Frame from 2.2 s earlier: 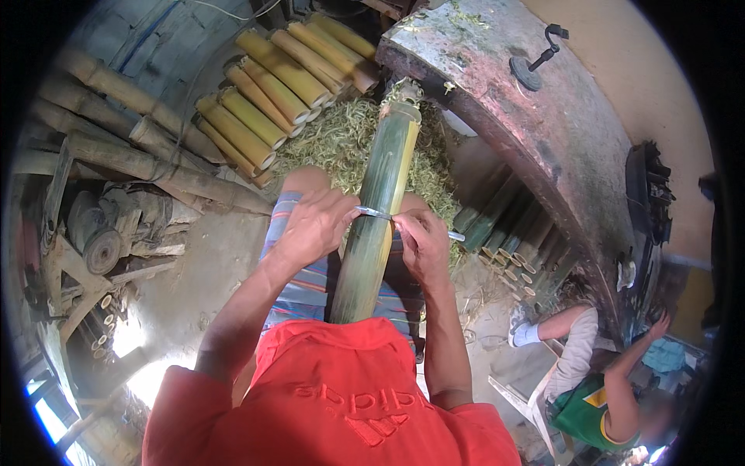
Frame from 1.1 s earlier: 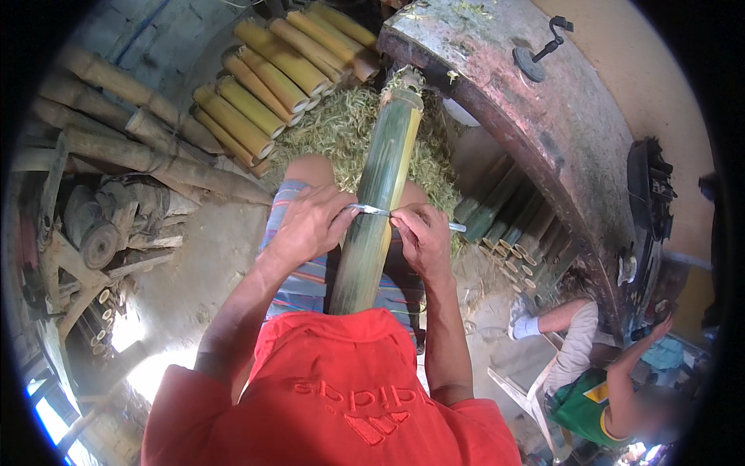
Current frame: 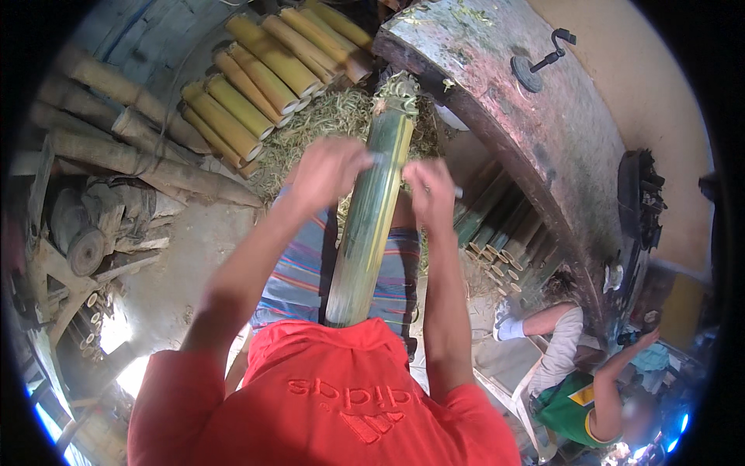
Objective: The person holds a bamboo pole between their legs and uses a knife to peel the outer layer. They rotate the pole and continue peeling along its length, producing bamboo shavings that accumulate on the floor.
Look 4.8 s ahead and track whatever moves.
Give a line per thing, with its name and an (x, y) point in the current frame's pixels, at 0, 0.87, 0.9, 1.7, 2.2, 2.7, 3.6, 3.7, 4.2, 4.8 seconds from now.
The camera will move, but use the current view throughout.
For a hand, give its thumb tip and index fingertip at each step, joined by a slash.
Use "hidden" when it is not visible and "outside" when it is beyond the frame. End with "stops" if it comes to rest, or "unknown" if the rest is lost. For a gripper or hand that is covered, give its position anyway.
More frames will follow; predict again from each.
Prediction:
thin metal peeling knife: (393, 164) (372, 261) (370, 274) (405, 116) (399, 134) (382, 230) (406, 123) (406, 122) (427, 106) (467, 148)
left hand: (369, 164)/(358, 163) (352, 246)/(347, 242) (349, 256)/(343, 251) (387, 235)/(352, 177) (360, 195)/(354, 161) (352, 233)/(347, 227) (386, 124)/(370, 120) (389, 116)/(373, 111) (373, 168)/(355, 135) (377, 242)/(341, 196)
right hand: (405, 176)/(407, 171) (383, 266)/(387, 261) (381, 270)/(385, 265) (412, 126)/(417, 118) (406, 143)/(411, 138) (389, 233)/(395, 230) (417, 136)/(419, 133) (418, 128)/(424, 121) (410, 126)/(425, 119) (448, 151)/(456, 152)

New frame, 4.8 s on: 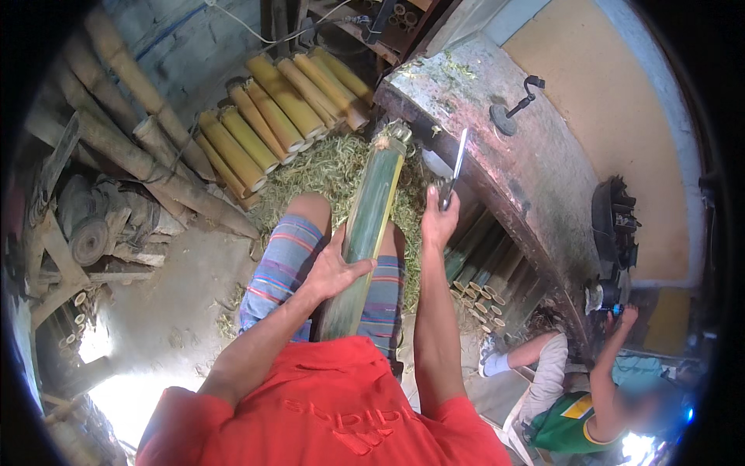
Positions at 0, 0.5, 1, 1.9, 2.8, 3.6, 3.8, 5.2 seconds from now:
thin metal peeling knife: (452, 186) (378, 234) (363, 291) (363, 296) (365, 284) (372, 262) (392, 163) (399, 158)
left hand: (373, 264)/(340, 226) (355, 256)/(348, 228) (329, 291)/(327, 287) (332, 288)/(327, 285) (335, 279)/(331, 277) (341, 255)/(336, 252) (373, 164)/(360, 164) (369, 156)/(363, 143)
right hand: (435, 189)/(441, 190) (393, 243)/(394, 237) (369, 296)/(374, 290) (369, 298)/(373, 291) (369, 288)/(376, 282) (379, 266)/(381, 260) (404, 173)/(406, 171) (403, 167)/(409, 157)

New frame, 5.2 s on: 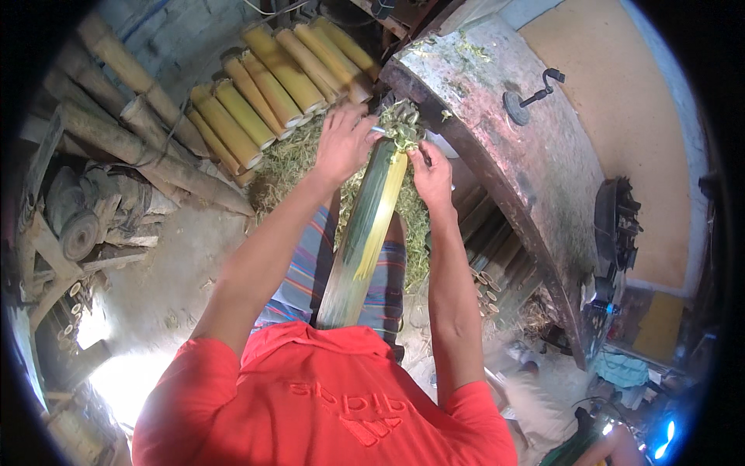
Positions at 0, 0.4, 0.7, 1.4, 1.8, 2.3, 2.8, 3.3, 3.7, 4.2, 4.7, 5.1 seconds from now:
thin metal peeling knife: (404, 141) (422, 119) (460, 131) (450, 241) (403, 213) (384, 231) (379, 223) (384, 226) (393, 182) (364, 285) (401, 150) (363, 286)
left hand: (373, 138)/(367, 124) (360, 238)/(348, 216) (355, 235)/(354, 224) (367, 258)/(339, 223) (367, 267)/(332, 225) (344, 224)/(348, 215) (342, 216)/(344, 214) (349, 222)/(351, 219) (359, 177)/(356, 176) (324, 271)/(327, 269) (371, 148)/(365, 147) (327, 280)/(323, 276)
right hand: (408, 150)/(414, 141) (403, 129)/(402, 133) (436, 132)/(428, 140) (437, 252)/(443, 248) (396, 229)/(400, 223) (386, 242)/(390, 233) (387, 224)/(391, 220) (389, 232)/(392, 226) (398, 190)/(400, 186) (371, 285)/(373, 276) (407, 161)/(410, 157) (371, 289)/(375, 281)

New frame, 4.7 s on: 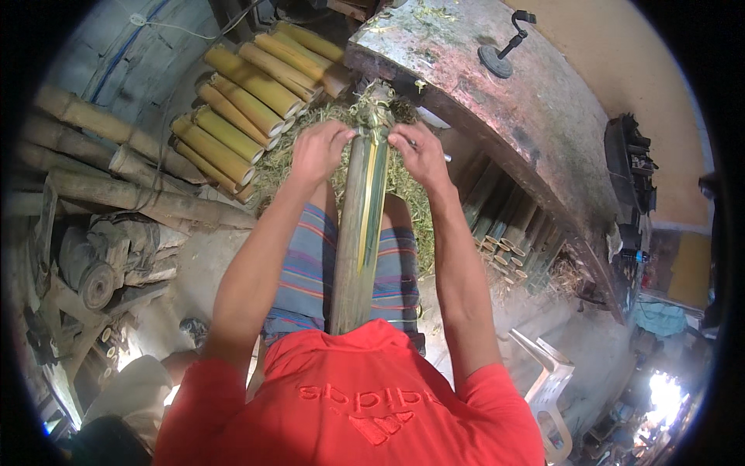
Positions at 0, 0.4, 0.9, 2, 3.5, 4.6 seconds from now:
thin metal peeling knife: (382, 133) (371, 279) (381, 126) (373, 242) (380, 144) (384, 150)
left hand: (349, 138)/(344, 139) (332, 280)/(328, 276) (354, 139)/(339, 115) (337, 246)/(335, 234) (341, 152)/(337, 149) (352, 153)/(344, 151)
right hand: (391, 142)/(394, 137) (381, 280)/(383, 271) (391, 134)/(395, 129) (396, 252)/(385, 242) (398, 154)/(395, 146) (395, 159)/(394, 151)

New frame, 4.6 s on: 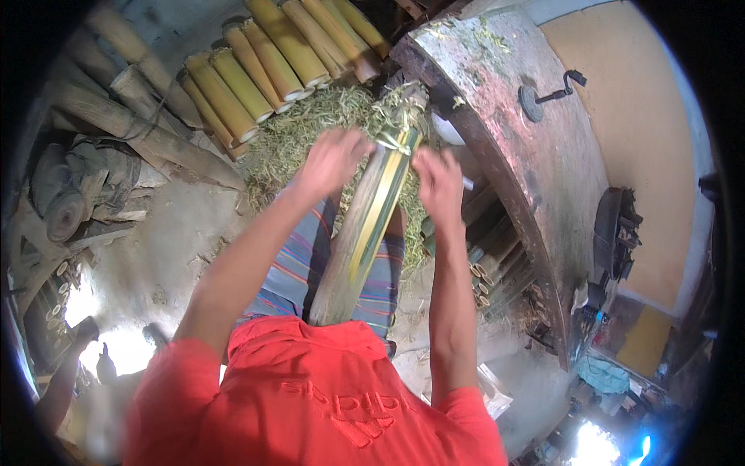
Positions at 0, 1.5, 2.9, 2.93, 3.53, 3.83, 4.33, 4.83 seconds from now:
thin metal peeling knife: (406, 153) (427, 99) (375, 229) (374, 234) (390, 187) (413, 129) (362, 265) (410, 129)
left hand: (375, 145)/(366, 140) (375, 256)/(337, 199) (337, 222)/(340, 210) (333, 225)/(336, 216) (351, 175)/(351, 171) (377, 116)/(377, 114) (315, 255)/(313, 254) (378, 124)/(374, 123)
right hand: (413, 164)/(414, 156) (411, 108)/(409, 125) (383, 243)/(384, 232) (380, 249)/(380, 238) (399, 194)/(400, 185) (423, 137)/(422, 128) (370, 269)/(370, 260) (423, 141)/(424, 133)

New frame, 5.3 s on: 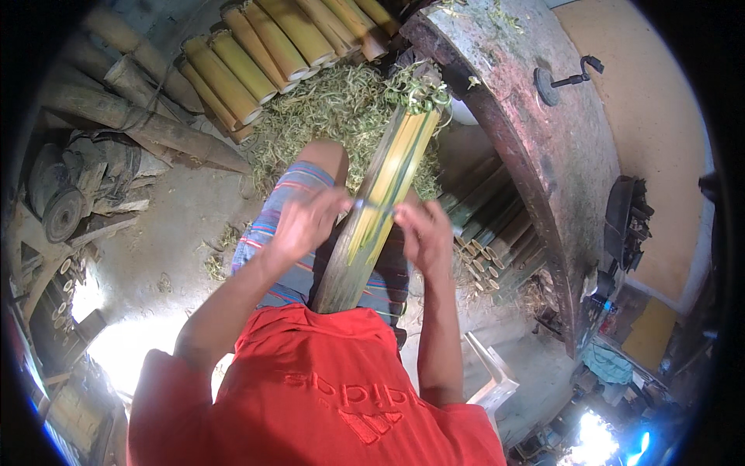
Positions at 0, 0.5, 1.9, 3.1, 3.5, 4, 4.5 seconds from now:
thin metal peeling knife: (384, 209) (418, 133) (417, 119) (363, 241) (415, 117) (423, 163) (376, 173)
left hand: (345, 203)/(341, 198) (381, 129)/(375, 126) (372, 105)/(368, 104) (317, 224)/(315, 225) (383, 97)/(375, 96) (359, 240)/(331, 185) (353, 237)/(348, 202)
right hand: (398, 217)/(399, 206) (427, 146)/(430, 137) (422, 126)/(424, 117) (371, 242)/(377, 231) (422, 121)/(425, 113) (420, 182)/(424, 174) (375, 200)/(390, 184)

